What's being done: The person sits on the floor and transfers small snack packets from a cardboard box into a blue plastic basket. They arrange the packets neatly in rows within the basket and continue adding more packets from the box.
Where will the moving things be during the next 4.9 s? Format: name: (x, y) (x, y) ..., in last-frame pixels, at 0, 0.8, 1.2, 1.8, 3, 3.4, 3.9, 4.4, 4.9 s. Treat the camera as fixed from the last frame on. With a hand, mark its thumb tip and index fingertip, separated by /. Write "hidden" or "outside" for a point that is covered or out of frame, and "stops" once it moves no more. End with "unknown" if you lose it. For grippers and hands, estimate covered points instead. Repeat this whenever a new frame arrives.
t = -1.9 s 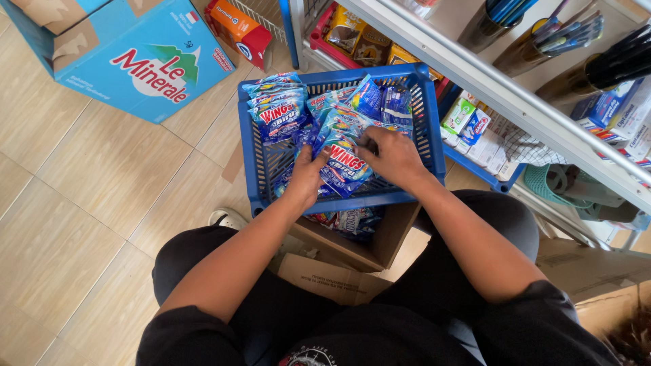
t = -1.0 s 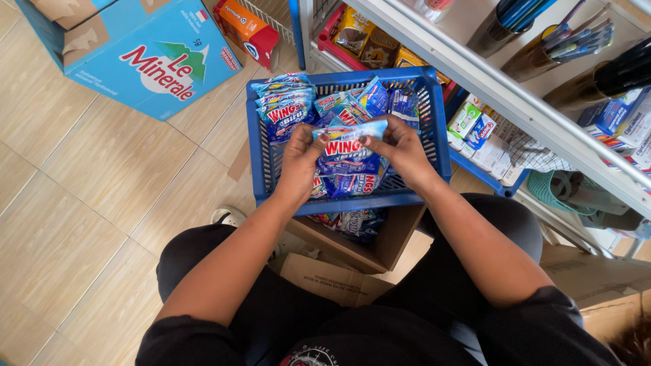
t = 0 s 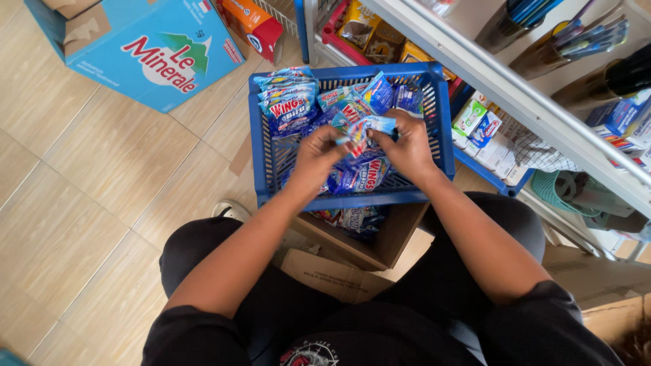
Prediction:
bunch of blue Wings packets: (356, 140) (310, 123) (329, 135) (355, 159) (347, 161) (346, 166) (283, 118) (296, 126) (292, 121)
blue Wings packet: (363, 175) (363, 171) (354, 178) (362, 163) (350, 161) (352, 165) hidden hidden hidden
bunch of blue Wings packets: hidden hidden hidden hidden (337, 138) (337, 138) (337, 138) (331, 156) (341, 150)
left hand: (348, 147)/(344, 145) (314, 113)/(305, 116) (321, 125)/(321, 120) (351, 153)/(353, 142) (346, 148)/(343, 140) (352, 153)/(348, 143) (280, 106)/(273, 104) (299, 119)/(289, 106) (311, 144)/(303, 106)
right hand: (368, 136)/(374, 134) (384, 173)/(392, 152) (372, 162)/(372, 154) (367, 151)/(382, 108) (376, 144)/(381, 130) (379, 157)/(386, 154) (379, 142)/(379, 132) (355, 158)/(359, 129) (359, 150)/(361, 135)

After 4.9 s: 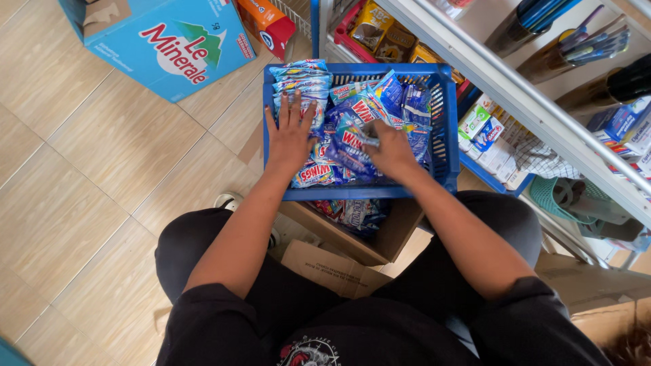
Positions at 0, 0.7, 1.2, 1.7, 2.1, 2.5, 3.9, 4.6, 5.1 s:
bunch of blue Wings packets: (354, 142) (370, 102) (331, 102) (295, 71) (309, 84) (339, 77) (339, 90) (337, 114) (278, 75)
blue Wings packet: hidden (362, 165) (362, 165) (359, 164) (388, 112) (356, 121) (352, 124) hidden hidden
left hand: (317, 140)/(313, 102) (325, 107)/(307, 80) (350, 124)/(349, 114) (300, 89)/(300, 84) (305, 103)/(313, 99) (325, 120)/(335, 117) (342, 126)/(338, 114) (345, 135)/(346, 123) (267, 79)/(271, 67)
right hand: (365, 150)/(367, 135) (374, 119)/(381, 93) (350, 141)/(364, 99) (370, 163)/(369, 136) (399, 125)/(413, 115) (339, 160)/(337, 130) (372, 99)/(379, 106) (352, 133)/(357, 118) (347, 145)/(356, 111)

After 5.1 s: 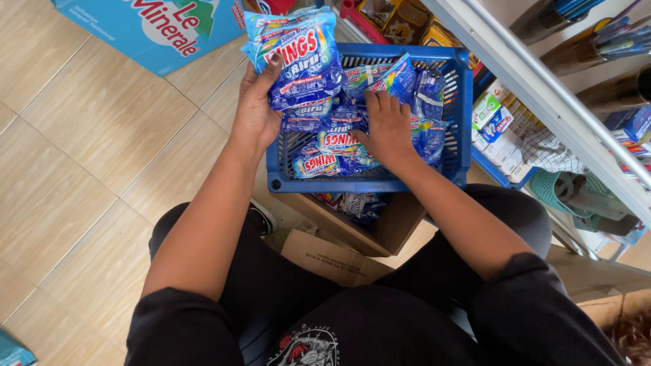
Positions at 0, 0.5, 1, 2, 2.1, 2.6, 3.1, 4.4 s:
bunch of blue Wings packets: (297, 61) (304, 77) (348, 158) (345, 122) (341, 113) (301, 84) (293, 86) (340, 112)
blue Wings packet: (341, 137) (372, 112) (356, 165) (349, 127) (343, 117) (306, 86) (300, 88) hidden
blue Wings packet: (317, 163) (317, 163) (317, 163) (317, 163) (317, 163) (308, 165) (341, 161) (342, 122)
left hand: (274, 59)/(278, 45) (265, 62)/(288, 54) (344, 128)/(354, 129) (333, 98)/(340, 95) (329, 96)/(332, 86) (279, 68)/(283, 59) (277, 77)/(276, 68) (333, 113)/(323, 92)
right hand: (355, 134)/(368, 98) (394, 98)/(394, 92) (348, 143)/(344, 135) (377, 97)/(382, 94) (386, 87)/(388, 82) (321, 167)/(297, 146) (361, 162)/(357, 143) (349, 135)/(369, 74)

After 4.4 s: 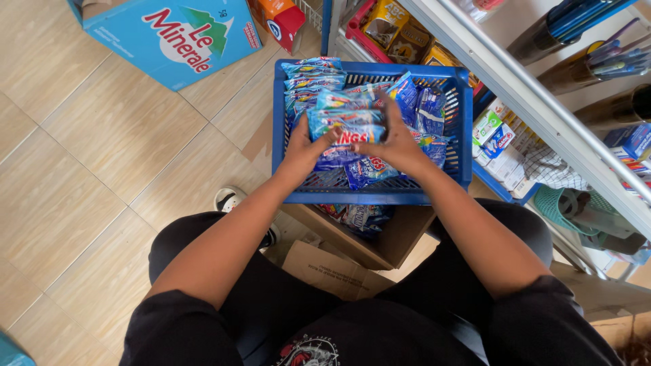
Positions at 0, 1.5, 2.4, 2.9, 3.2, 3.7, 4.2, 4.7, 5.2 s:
bunch of blue Wings packets: (346, 130) (328, 123) stops
blue Wings packet: (348, 140) (329, 153) (329, 153) (329, 153) hidden hidden hidden hidden hidden
blue Wings packet: (370, 169) (370, 169) (371, 155) (383, 153) (342, 169) (313, 158) (332, 152) (350, 163) (350, 163)
left hand: (339, 130)/(330, 110) (322, 161)/(310, 114) (305, 134)/(297, 98) (315, 143)/(290, 94) (318, 144)/(286, 92) (310, 115)/(310, 89) (304, 132)/(309, 123) (299, 138)/(300, 133) (295, 140)/(295, 135)
right hand: (354, 152)/(374, 94) (322, 107)/(321, 104) (386, 153)/(396, 142) (390, 150)/(393, 139) (357, 164)/(356, 154) (332, 146)/(336, 136) (323, 139)/(325, 131) (396, 119)/(403, 106) (384, 131)/(391, 114)

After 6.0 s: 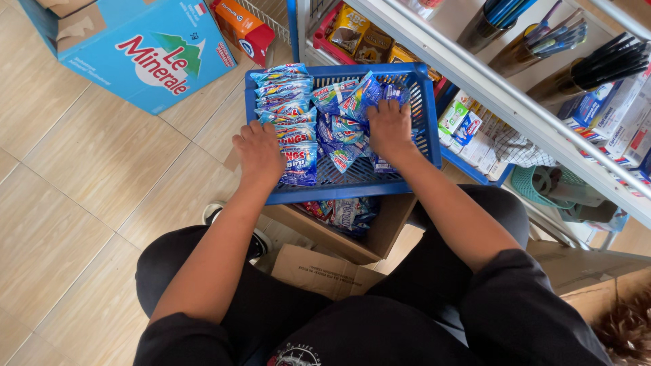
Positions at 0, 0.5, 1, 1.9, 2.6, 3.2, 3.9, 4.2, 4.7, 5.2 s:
bunch of blue Wings packets: (361, 98) (355, 85) (282, 92) (323, 89) (328, 107) (339, 118) (347, 122) (310, 87) (283, 83) (329, 106)
blue Wings packet: (390, 154) (390, 154) (390, 154) (390, 154) (390, 154) (390, 154) (390, 154) (390, 154) (392, 156) (405, 139)
left hand: (275, 154)/(267, 134) (307, 130)/(297, 121) (273, 99)/(275, 92) (318, 109)/(317, 101) (319, 117)/(320, 109) (334, 127)/(334, 114) (351, 150)/(354, 130) (320, 118)/(320, 110) (287, 104)/(285, 95) (330, 128)/(330, 117)
right hand: (377, 133)/(374, 115) (370, 99)/(370, 94) (323, 138)/(326, 101) (353, 107)/(351, 92) (354, 124)/(346, 111) (363, 109)/(357, 98) (372, 107)/(363, 103) (392, 102)/(395, 86) (368, 171)/(390, 147) (423, 132)/(410, 119)

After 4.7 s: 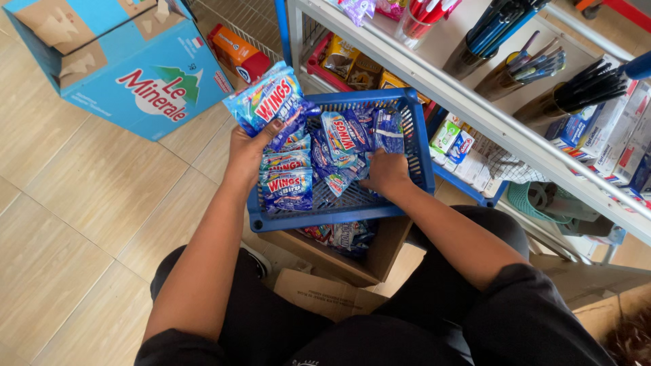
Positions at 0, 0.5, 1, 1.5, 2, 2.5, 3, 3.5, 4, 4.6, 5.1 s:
bunch of blue Wings packets: (270, 105) (317, 125) (335, 142) (302, 120) (290, 115) (314, 115) (279, 128) (290, 131) (334, 161) (339, 152) (339, 156)
blue Wings packet: (380, 171) (386, 153) (338, 136) (302, 118) (284, 113) hidden hidden hidden hidden hidden hidden
blue Wings packet: (346, 133) (349, 132) (352, 130) (355, 129) (362, 120) (324, 108) (286, 128) (299, 131) hidden hidden hidden
blue Wings packet: hidden hidden hidden hidden (335, 147) (333, 148) (330, 148) (353, 127) (344, 167) (342, 155) (340, 160)
left hand: (278, 124)/(277, 117) (320, 146)/(320, 136) (318, 145)/(327, 144) (285, 127)/(293, 124) (281, 124)/(284, 120) (309, 133)/(309, 127) (261, 138)/(264, 131) (275, 141)/(277, 133) (309, 161)/(315, 159) (311, 159)/(301, 149) (332, 174)/(312, 156)
right hand: (360, 187)/(380, 163) (408, 147)/(395, 135) (347, 133)/(353, 118) (345, 125)/(340, 114) (364, 114)/(366, 109) (326, 153)/(317, 133) (344, 170)/(346, 154) (350, 139)/(354, 124) (355, 171)/(353, 147) (341, 157)/(352, 123) (346, 160)/(345, 138)

